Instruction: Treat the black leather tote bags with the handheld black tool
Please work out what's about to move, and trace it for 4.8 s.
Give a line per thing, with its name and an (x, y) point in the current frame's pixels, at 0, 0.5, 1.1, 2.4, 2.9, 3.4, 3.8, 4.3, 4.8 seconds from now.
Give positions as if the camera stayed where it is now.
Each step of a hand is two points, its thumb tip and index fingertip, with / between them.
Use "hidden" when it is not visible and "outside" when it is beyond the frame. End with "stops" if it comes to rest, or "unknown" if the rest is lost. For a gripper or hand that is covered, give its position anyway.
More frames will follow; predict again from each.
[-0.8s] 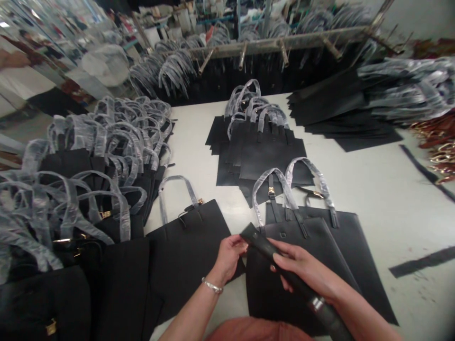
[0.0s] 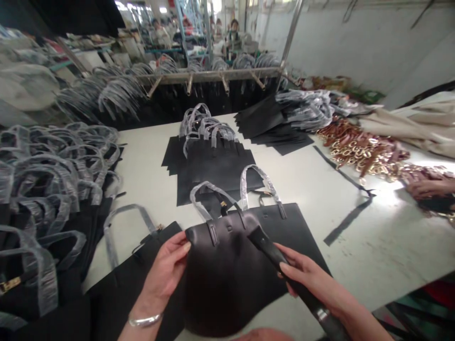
black handheld tool: (293, 278) (335, 273) (301, 278) (239, 250) (248, 255) (258, 262) (267, 260) (267, 264) (267, 257)
black leather tote bag with wrapped handle: (233, 270) (249, 279) (254, 276) (252, 242) (254, 248) (256, 254) (255, 268) (255, 273) (254, 273)
left hand: (194, 245)/(195, 233) (269, 231)/(267, 221) (249, 265)/(255, 254) (246, 263)/(253, 259) unknown
right hand: (278, 262)/(272, 243) (324, 268)/(324, 255) (278, 252)/(277, 243) (225, 248)/(222, 238) unknown

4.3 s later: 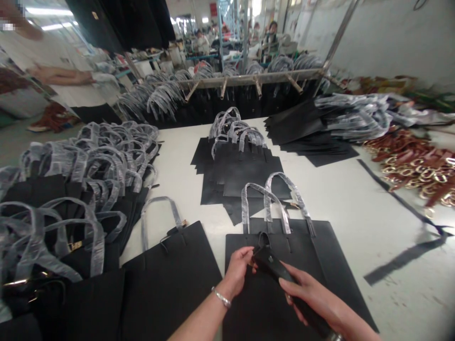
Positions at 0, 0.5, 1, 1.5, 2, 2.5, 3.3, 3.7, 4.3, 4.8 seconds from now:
black handheld tool: (291, 289) (292, 280) (293, 286) (295, 292) (263, 274) (250, 258) (321, 274) (310, 277) (295, 282) (305, 281)
black leather tote bag with wrapped handle: (276, 294) (275, 293) (276, 294) (277, 297) (274, 284) (275, 278) (274, 284) (258, 269) (160, 290) (150, 259)
left hand: (256, 248)/(258, 251) (259, 254)/(262, 256) (263, 264)/(263, 256) (266, 268)/(266, 261) (249, 269)/(253, 267) (248, 268)/(252, 262) (248, 254)/(241, 240) (230, 248)/(225, 238) (150, 238)/(146, 229) (269, 224)/(267, 217)
right hand: (277, 272)/(270, 257) (282, 269)/(278, 251) (281, 279)/(277, 257) (282, 283)/(278, 260) (242, 261)/(244, 246) (225, 239)/(232, 228) (306, 243)/(309, 241) (307, 279)/(306, 261) (291, 284)/(292, 264) (296, 273)/(297, 256)

